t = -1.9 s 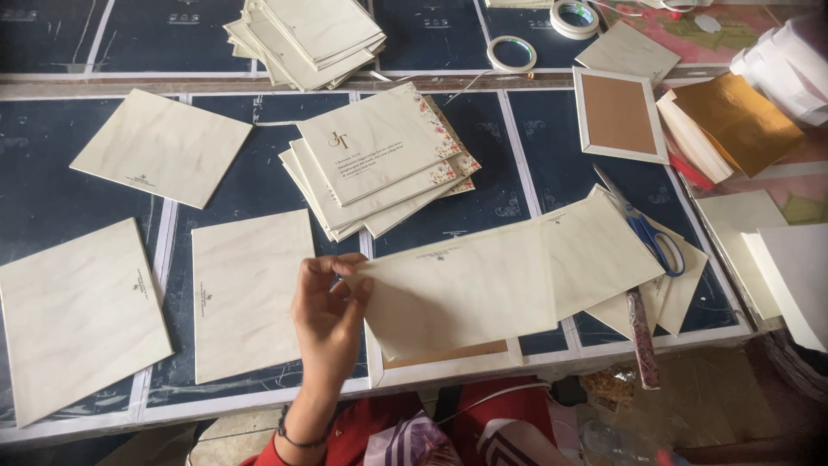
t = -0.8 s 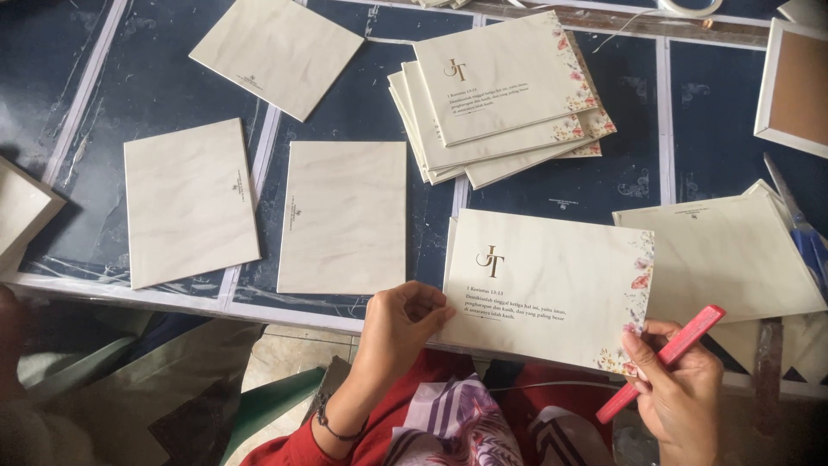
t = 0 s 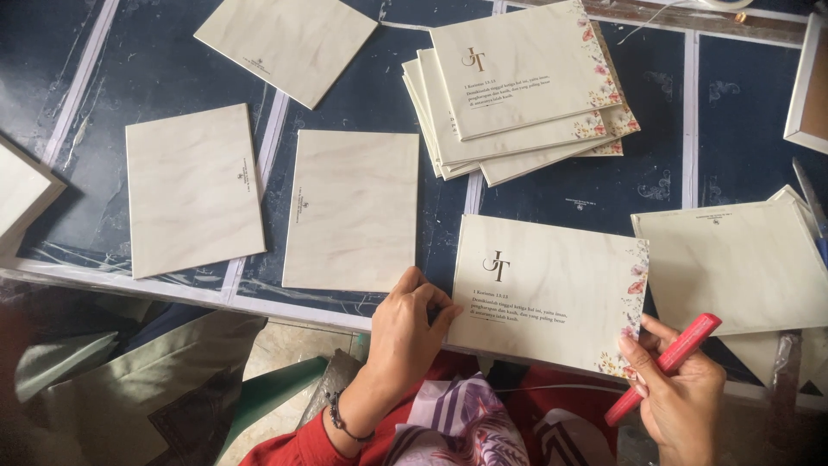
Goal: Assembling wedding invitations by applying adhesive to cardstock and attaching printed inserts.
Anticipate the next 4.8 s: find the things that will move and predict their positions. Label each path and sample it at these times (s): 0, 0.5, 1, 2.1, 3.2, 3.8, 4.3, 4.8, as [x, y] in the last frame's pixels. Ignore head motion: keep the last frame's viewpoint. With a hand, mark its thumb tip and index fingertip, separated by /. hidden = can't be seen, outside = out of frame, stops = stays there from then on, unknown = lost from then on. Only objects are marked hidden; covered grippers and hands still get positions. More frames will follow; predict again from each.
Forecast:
cream floral printed invitation card: [549, 295] [528, 295] [523, 294] [523, 294] [538, 296] [517, 52] stops
red flat stick tool: [664, 369] [657, 363] [655, 349] [609, 271] [662, 351] [646, 365] [658, 370] [782, 335]
cream backing board with brown inner side: [351, 211] [351, 211] [351, 211] [351, 211] [351, 211] [347, 213] [277, 208] [534, 313]
left hand: [456, 309]/[443, 310] [450, 311]/[438, 313] [445, 311]/[432, 317] [452, 323]/[454, 272] [501, 225]/[492, 215] [352, 192]/[280, 168] [248, 203]/[234, 198] [550, 371]/[589, 354]
right hand: [624, 344]/[639, 319] [612, 345]/[625, 323] [606, 344]/[617, 349] [605, 287]/[610, 250] [665, 332]/[676, 309] [658, 331]/[669, 309] [672, 340]/[663, 328] [711, 329]/[760, 355]

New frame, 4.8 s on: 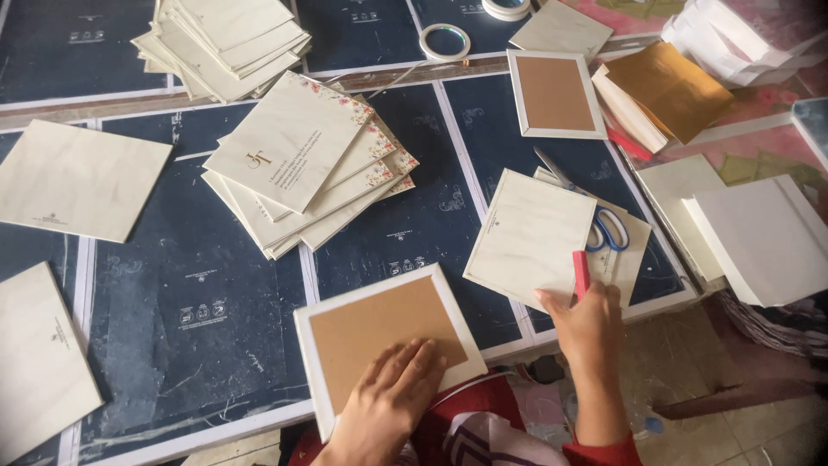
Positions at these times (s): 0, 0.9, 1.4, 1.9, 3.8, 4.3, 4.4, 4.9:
red flat stick tool: [582, 278] [522, 359] [470, 374] [461, 380] hidden [538, 358] [570, 342] [530, 335]
cream floral printed invitation card: [530, 241] [459, 376] [458, 434] [454, 439] [289, 307] [412, 309] [445, 282] [414, 324]
left hand: [422, 390]/[442, 361] [420, 328]/[421, 329] [442, 361]/[428, 386] [443, 374]/[421, 400] [216, 320]/[167, 315] [438, 425]/[438, 422] [414, 405]/[403, 370] [330, 374]/[323, 380]
right hand: [539, 294]/[579, 299] [506, 346]/[502, 337] [452, 356]/[439, 337] [449, 361]/[433, 356] unknown

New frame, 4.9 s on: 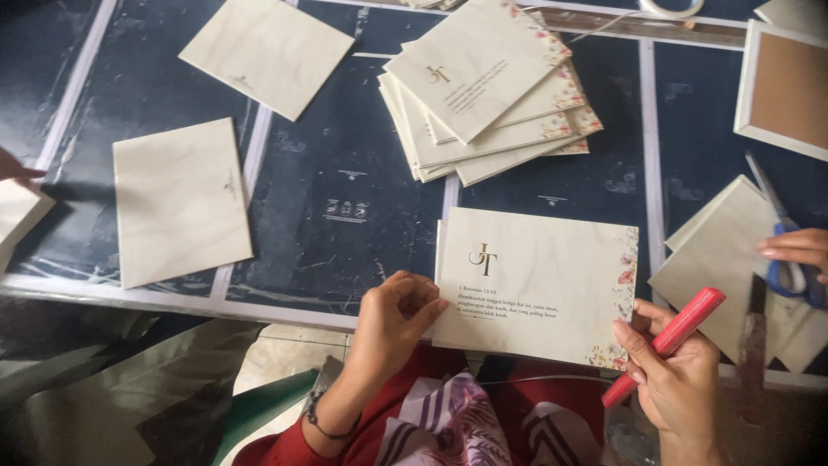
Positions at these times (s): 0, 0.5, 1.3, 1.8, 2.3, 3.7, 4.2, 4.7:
red flat stick tool: [664, 347] [645, 346] [640, 334] [635, 335] [639, 334] [589, 320] [646, 274] [555, 230]
cream floral printed invitation card: [537, 287] [528, 293] [509, 287] [509, 289] [521, 290] [504, 292] stops
left hand: [445, 302]/[437, 306] [442, 307]/[431, 305] [432, 310]/[422, 311] [429, 312]/[421, 309] [434, 309]/[425, 308] [426, 313]/[430, 271] [443, 359]/[434, 276] [449, 355]/[434, 280]
right hand: [621, 328]/[632, 308] [604, 326]/[617, 300] [590, 327]/[601, 305] [589, 329]/[600, 334] [593, 330]/[607, 346] [578, 338]/[577, 295] [623, 297]/[640, 259] [546, 249]/[546, 218]

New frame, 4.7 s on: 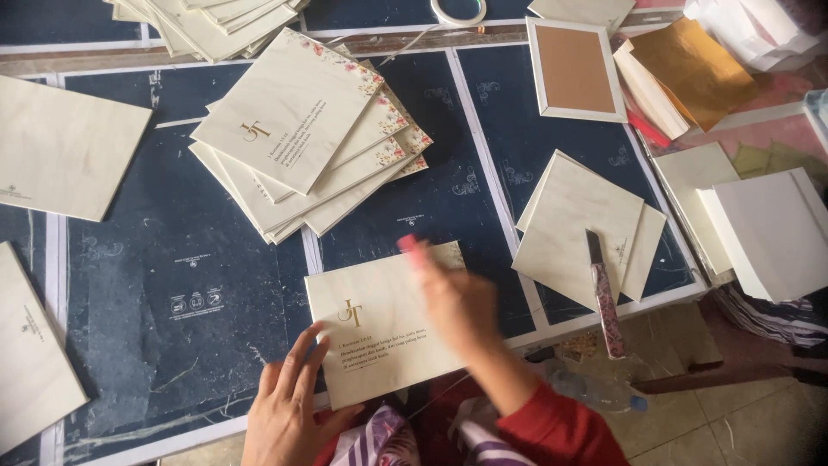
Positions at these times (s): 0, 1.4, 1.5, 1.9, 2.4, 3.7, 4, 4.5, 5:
red flat stick tool: [417, 255] [509, 284] [509, 284] [509, 284] hidden [500, 276] [523, 281] [508, 287] [501, 267]
cream floral printed invitation card: [392, 324] [397, 314] [396, 316] [397, 312] [431, 289] [548, 193] stops
left hand: [363, 407]/[323, 339] [449, 386]/[454, 314] [410, 398]/[411, 318] [390, 391]/[389, 334] [414, 387]/[399, 331] [241, 194]/[196, 163] [120, 166]/[46, 158] [36, 173]/outside unknown
right hand: [419, 271]/[408, 244] [495, 360]/[495, 351] [490, 358]/[491, 347] [493, 352]/[495, 338] [523, 321]/[513, 309] [513, 299]/[517, 287] [507, 300]/[521, 293] [506, 296]/[517, 300] [600, 253]/[608, 224]

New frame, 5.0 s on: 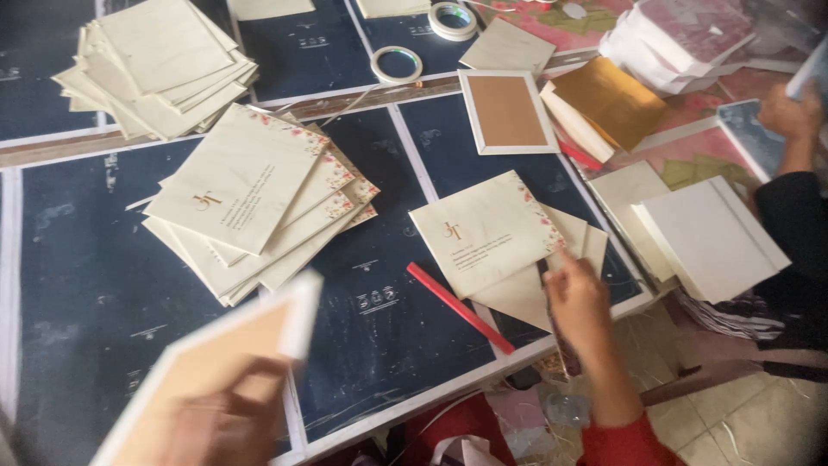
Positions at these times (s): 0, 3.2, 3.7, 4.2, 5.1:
red flat stick tool: [459, 308] hidden [460, 323] [454, 326] [531, 300]
stack of cream cards: [155, 67] [170, 56] outside [416, 113] [406, 114]

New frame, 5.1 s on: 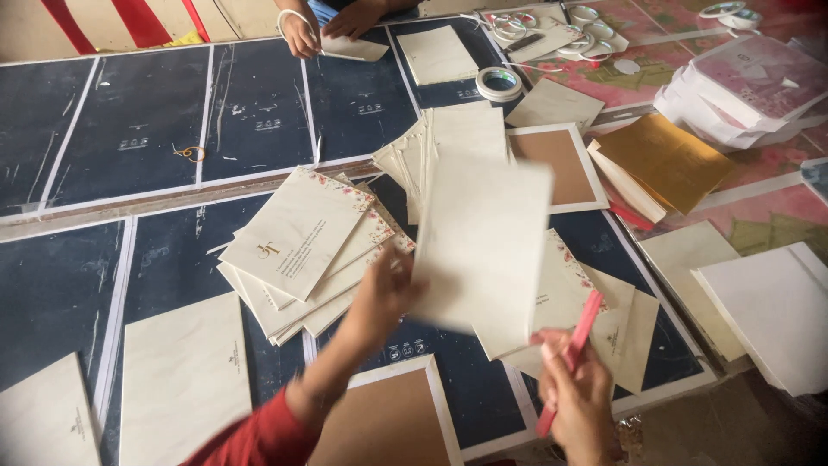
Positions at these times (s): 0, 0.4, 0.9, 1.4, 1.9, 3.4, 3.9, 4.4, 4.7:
red flat stick tool: [571, 362] [554, 407] outside outside outside hidden hidden hidden outside
cream floral printed invitation card: [481, 249] [464, 440] [437, 461] outside outside [331, 443] [303, 456] [231, 419] [419, 456]
left hand: [426, 280]/[404, 278] [405, 392]/[394, 395] [434, 444]/[442, 451] outside outside [287, 432]/[235, 386] [247, 426]/[229, 410] outside outside
right hand: [546, 352]/[537, 345] [517, 407]/[534, 405] [446, 451]/[438, 439] outside outside unknown

